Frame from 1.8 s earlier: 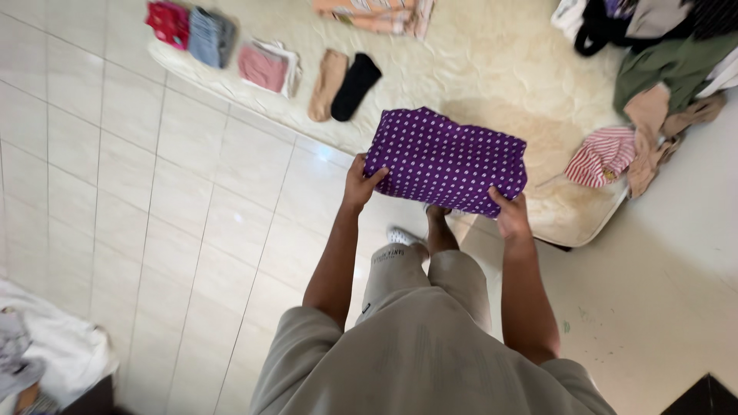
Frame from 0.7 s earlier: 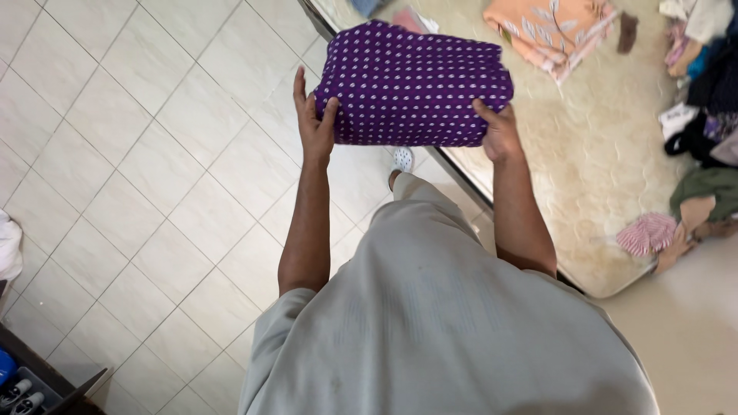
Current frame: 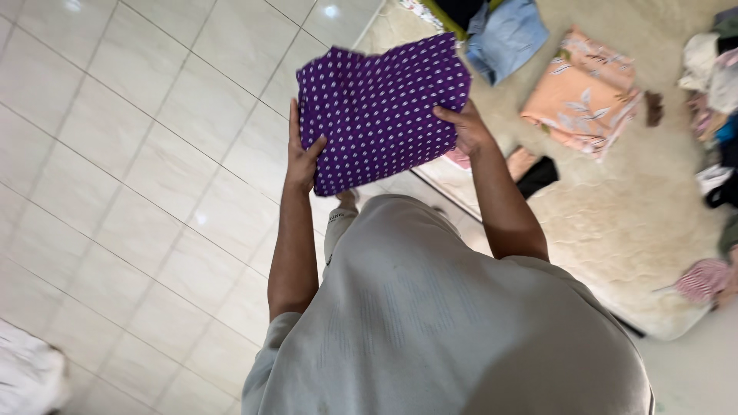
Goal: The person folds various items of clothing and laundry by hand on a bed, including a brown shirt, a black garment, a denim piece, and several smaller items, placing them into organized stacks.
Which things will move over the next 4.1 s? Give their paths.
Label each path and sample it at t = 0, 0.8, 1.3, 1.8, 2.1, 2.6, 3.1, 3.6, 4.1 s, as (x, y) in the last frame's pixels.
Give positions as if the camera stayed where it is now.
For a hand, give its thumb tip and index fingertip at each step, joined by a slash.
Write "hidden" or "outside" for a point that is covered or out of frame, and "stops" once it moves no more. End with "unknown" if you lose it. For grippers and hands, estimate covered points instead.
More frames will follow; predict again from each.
purple dotted folded garment: (383, 115) outside outside outside outside outside outside stops
left hand: (327, 139)/(300, 102) outside outside outside outside outside outside outside (370, 50)/(397, 56)
right hand: (433, 112)/(436, 94) (410, 22)/(425, 11) outside outside outside outside outside (394, 15)/(404, 28) (321, 63)/(327, 72)

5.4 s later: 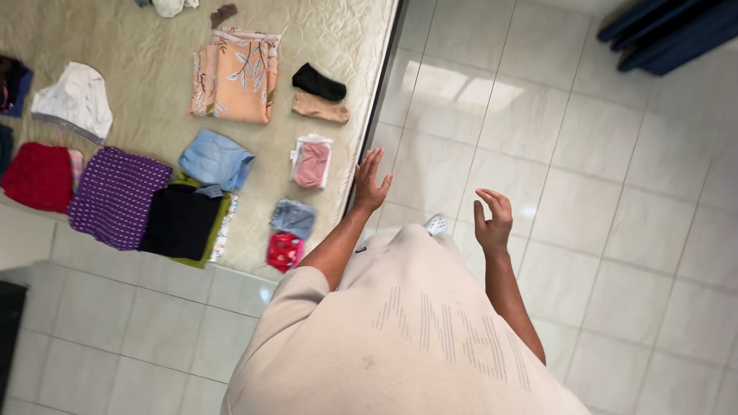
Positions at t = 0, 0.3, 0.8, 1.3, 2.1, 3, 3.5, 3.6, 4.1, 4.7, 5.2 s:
left hand: (391, 178)/(382, 151) (402, 122)/(393, 99) (408, 0)/outside outside outside outside outside outside outside outside outside
right hand: (478, 202)/(479, 191) (481, 108)/(479, 96) outside outside outside outside outside outside outside outside outside

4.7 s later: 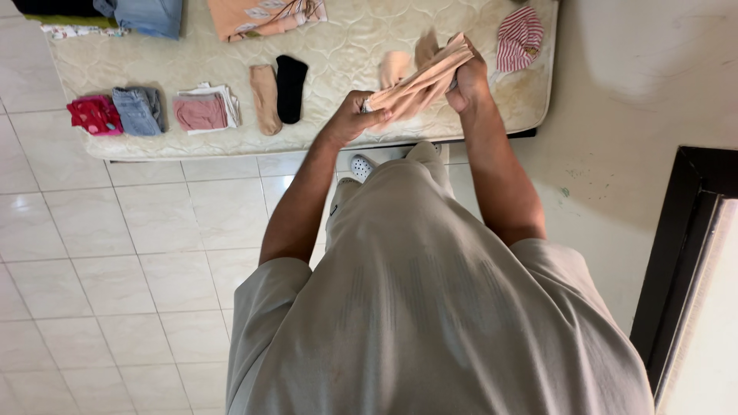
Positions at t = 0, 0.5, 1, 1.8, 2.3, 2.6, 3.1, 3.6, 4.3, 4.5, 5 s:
small peach pants: (421, 81) (418, 77) (387, 92) (388, 57) (400, 85) (407, 66) (409, 87) (425, 55) (422, 84) (425, 73) (402, 75)
left hand: (387, 110)/(394, 98) (374, 109)/(385, 98) (346, 110)/(335, 106) (333, 86)/(336, 81) (362, 85)/(353, 84) (347, 65)/(354, 51) (348, 107)/(354, 98) (349, 76)/(362, 58) (390, 62)/(380, 56) (390, 59)/(374, 53) (399, 65)/(385, 63)
right hand: (457, 44)/(450, 41) (452, 48)/(452, 30) (421, 96)/(409, 93) (434, 98)/(438, 87) (444, 90)/(440, 84) (470, 59)/(463, 53) (447, 101)/(447, 94) (468, 60)/(464, 52) (459, 67)/(468, 61) (446, 54)/(461, 52) (420, 55)/(425, 36)

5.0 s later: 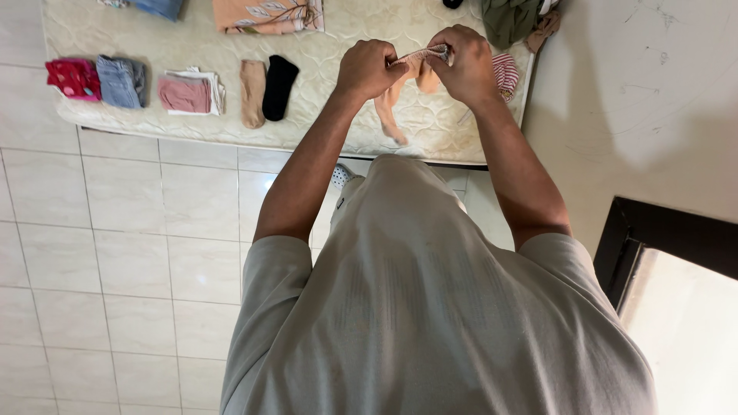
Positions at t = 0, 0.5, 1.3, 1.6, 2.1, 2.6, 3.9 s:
small peach pants: (409, 76) (400, 56) (396, 79) (383, 64) (350, 111) (316, 95) (70, 141)
left hand: (407, 67)/(393, 64) (396, 44)/(387, 53) (396, 104)/(396, 80) (375, 94)/(378, 87) (359, 95)/(355, 95) (308, 91)/(304, 77) (52, 158)/(51, 155)
right hand: (428, 59)/(435, 42) (404, 63)/(410, 53) (412, 44)/(415, 45) (427, 23)/(414, 10) (386, 75)/(343, 71) (317, 118)/(314, 93) (79, 124)/(70, 100)

